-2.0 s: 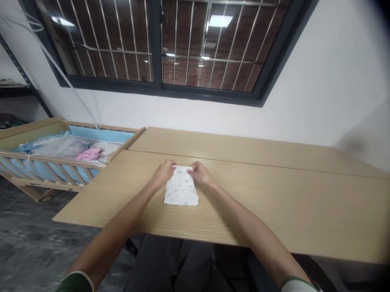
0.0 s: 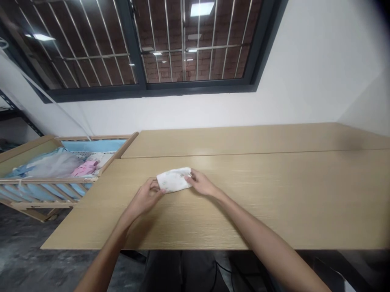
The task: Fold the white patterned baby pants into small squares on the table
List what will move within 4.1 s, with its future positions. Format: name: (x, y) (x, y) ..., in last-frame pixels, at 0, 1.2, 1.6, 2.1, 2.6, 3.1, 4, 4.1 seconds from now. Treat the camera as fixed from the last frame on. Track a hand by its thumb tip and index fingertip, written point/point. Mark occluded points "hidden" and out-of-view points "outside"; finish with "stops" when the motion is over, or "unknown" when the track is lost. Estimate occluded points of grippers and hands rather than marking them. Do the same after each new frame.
white patterned baby pants: (174, 180) (175, 181) (177, 181) (177, 179) (178, 186) (177, 194) (178, 187) (180, 189)
left hand: (165, 187)/(162, 180) (176, 191)/(168, 175) (175, 191)/(171, 178) (171, 186)/(173, 184) (167, 191)/(164, 186) (185, 206)/(178, 193) (181, 198)/(177, 195) (174, 191)/(168, 192)

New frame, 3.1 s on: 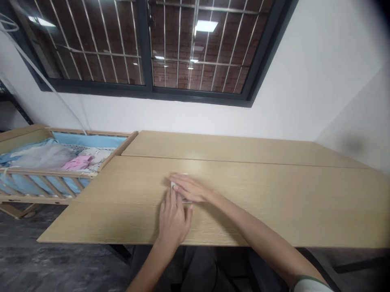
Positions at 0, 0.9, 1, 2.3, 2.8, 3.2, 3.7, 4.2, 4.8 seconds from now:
white patterned baby pants: (180, 193) (180, 187) (182, 189) outside outside (114, 270) (182, 196) (176, 194) (182, 189)
left hand: (188, 204)/(180, 192) (184, 197)/(178, 194) (177, 190)/(171, 190) unknown
right hand: (175, 187)/(168, 178) (180, 178)/(178, 169) (181, 178)/(180, 171) outside/(51, 279) outside (184, 206)/(181, 194) (205, 167)/(202, 166) (199, 166)/(197, 166) (200, 164)/(199, 165)

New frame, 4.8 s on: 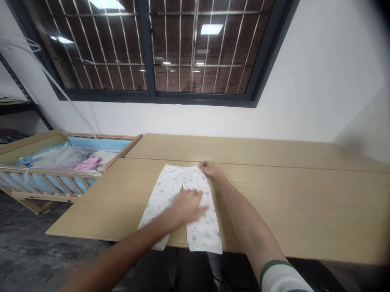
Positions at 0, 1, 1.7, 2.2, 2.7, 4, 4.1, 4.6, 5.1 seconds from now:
white patterned baby pants: (180, 191) (165, 199) (157, 208) (158, 198) (160, 205) (176, 206) (176, 206) (177, 196) (179, 190)
left hand: (207, 205)/(199, 199) (155, 228)/(154, 219) (146, 249)/(144, 231) (154, 259)/(154, 238) (154, 254)/(154, 232) (151, 245)/(166, 236) (153, 245)/(165, 239) (167, 182)/(166, 184) (181, 200)/(177, 188)
right hand: (200, 167)/(199, 167) (178, 157)/(179, 154) (151, 172)/(151, 169) (135, 231)/(127, 218) (163, 171)/(164, 164) (188, 253)/(171, 237) (189, 250)/(173, 241) (184, 185)/(184, 181) (178, 177)/(177, 167)

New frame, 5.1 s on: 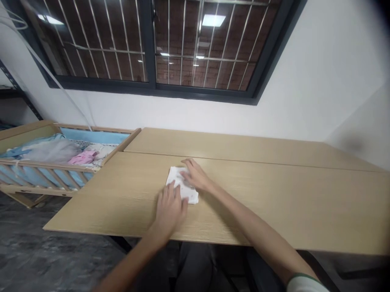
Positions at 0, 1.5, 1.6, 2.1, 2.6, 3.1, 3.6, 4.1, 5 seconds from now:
left hand: (184, 195)/(180, 184) (169, 202)/(172, 199) (168, 199)/(172, 198) (171, 188)/(168, 180) (168, 184)/(167, 177) (180, 196)/(173, 179) (172, 189)/(174, 178) (173, 189)/(166, 176) (193, 208)/(185, 197)
right hand: (181, 173)/(180, 163) (187, 212)/(183, 191) (192, 220)/(184, 194) (192, 182)/(192, 184) (190, 178)/(193, 169) (187, 186)/(185, 175) (190, 191)/(184, 177) (185, 169)/(186, 161) (178, 194)/(170, 186)

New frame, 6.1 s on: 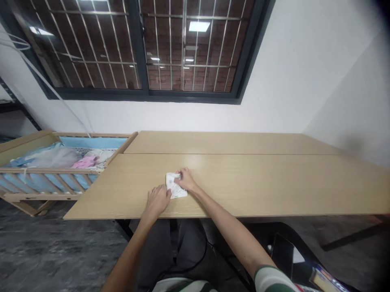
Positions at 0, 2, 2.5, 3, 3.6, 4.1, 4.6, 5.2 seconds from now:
white patterned baby pants: (175, 186) outside (147, 209) (175, 191) (174, 185) (175, 182) (173, 179) (162, 192)
right hand: (175, 180)/(176, 175) (109, 261)/(111, 249) (181, 174)/(177, 173) (195, 163)/(191, 162) (192, 159)/(189, 158) (192, 158)/(190, 157) unknown

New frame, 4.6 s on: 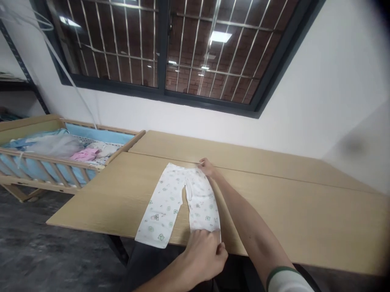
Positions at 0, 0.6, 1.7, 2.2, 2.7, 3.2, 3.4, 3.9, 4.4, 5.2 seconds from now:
white patterned baby pants: (180, 195) (165, 206) (164, 204) (168, 205) (177, 206) (178, 203) (178, 204) (179, 209) (176, 210) (179, 189)
left hand: (220, 245)/(217, 250) (145, 231)/(142, 246) (165, 255)/(167, 231) (179, 256)/(173, 232) (175, 249)/(182, 239) (158, 245)/(172, 236) (154, 244)/(170, 236) (158, 248)/(168, 245) (148, 243)/(159, 235) (171, 187)/(168, 182)

